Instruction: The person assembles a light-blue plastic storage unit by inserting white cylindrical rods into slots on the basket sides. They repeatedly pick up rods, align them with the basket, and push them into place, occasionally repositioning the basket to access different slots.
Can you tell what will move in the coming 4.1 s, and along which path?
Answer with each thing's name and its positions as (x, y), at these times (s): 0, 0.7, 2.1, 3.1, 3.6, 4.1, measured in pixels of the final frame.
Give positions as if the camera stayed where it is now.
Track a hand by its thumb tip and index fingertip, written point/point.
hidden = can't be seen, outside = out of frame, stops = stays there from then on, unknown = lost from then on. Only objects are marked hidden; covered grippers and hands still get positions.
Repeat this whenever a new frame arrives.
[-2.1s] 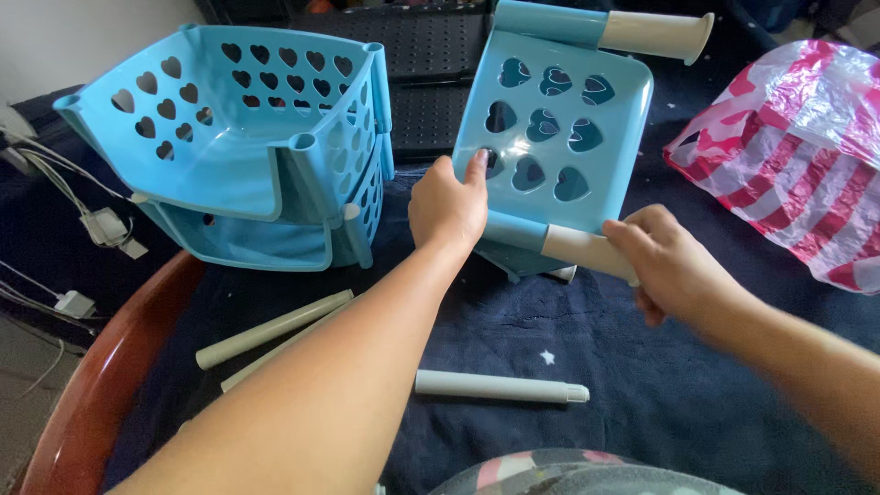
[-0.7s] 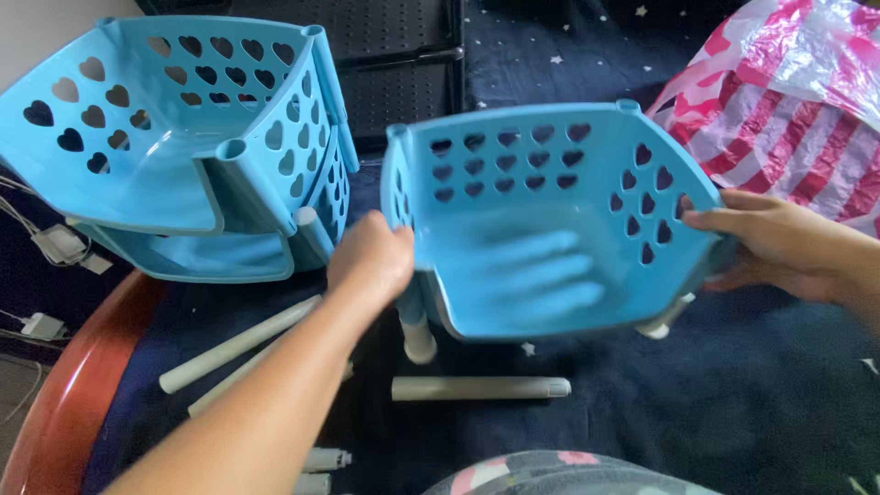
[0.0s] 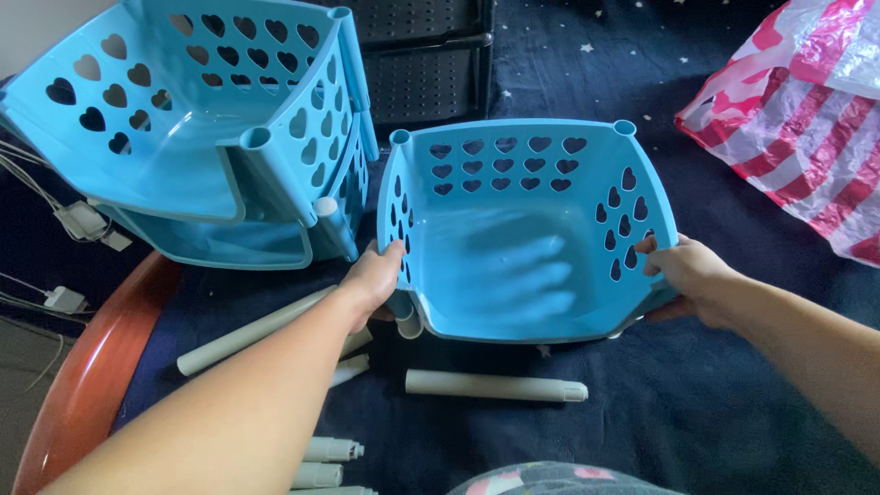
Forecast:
light-blue basket with white feet: (523, 234) (448, 328) stops
light-blue basket without feet: (186, 117) (186, 117) (316, 144) (472, 197) (472, 197) (494, 184)
white cylindrical rod: (495, 386) (495, 386) (495, 386) (495, 386) (468, 382) (483, 334)
left hand: (402, 243)/(399, 249) (305, 265)/(309, 259) outside/(26, 95) (261, 296)/(249, 278) (278, 397)/(266, 365) (435, 186)/(360, 67)
right hand: (646, 267)/(636, 250) (574, 238)/(584, 201) (563, 107)/(542, 127) (588, 349)/(580, 333) (509, 448)/(512, 394) (489, 408)/(510, 386)

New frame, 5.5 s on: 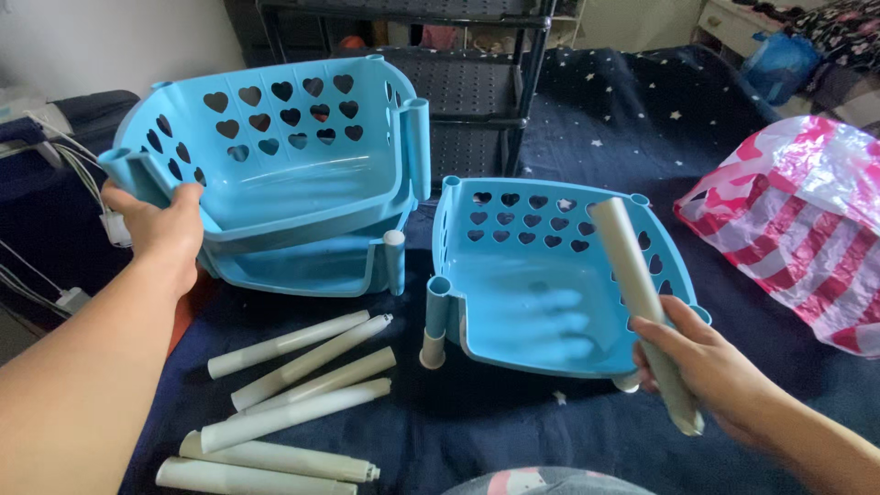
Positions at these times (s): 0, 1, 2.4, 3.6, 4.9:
light-blue basket with white feet: (550, 282) (545, 273) (554, 285) (548, 261) (566, 280)
white cylindrical rod: (643, 313) (529, 204) (440, 197) (505, 358) (533, 441)
white cylindrical rod: (296, 415) (296, 415) (296, 415) (296, 415) (480, 217)
left hand: (197, 191)/(116, 176) (460, 285)/(432, 233) (468, 299)/(454, 273) (341, 355)/(335, 337) (470, 306)/(441, 255)
right hand: (633, 318)/(629, 315) (506, 244)/(513, 205) (432, 195)/(462, 155) (562, 319)/(563, 337) (566, 169)/(583, 168)

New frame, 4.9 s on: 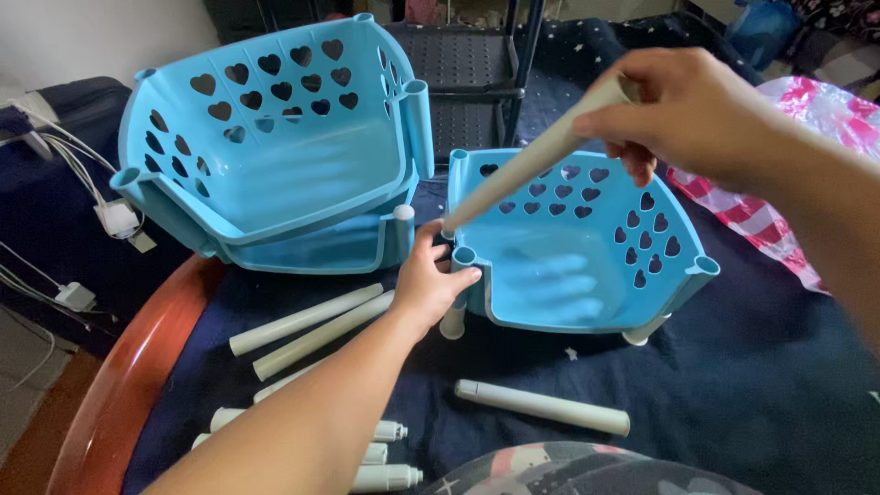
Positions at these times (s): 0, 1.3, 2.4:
white cylindrical rod: (536, 155) (474, 172) (474, 175)
left hand: (479, 275)/(447, 226) (477, 273)/(459, 248) (479, 274)/(465, 259)
right hand: (585, 127)/(599, 126) (489, 147)/(513, 127) (459, 158)/(478, 103)

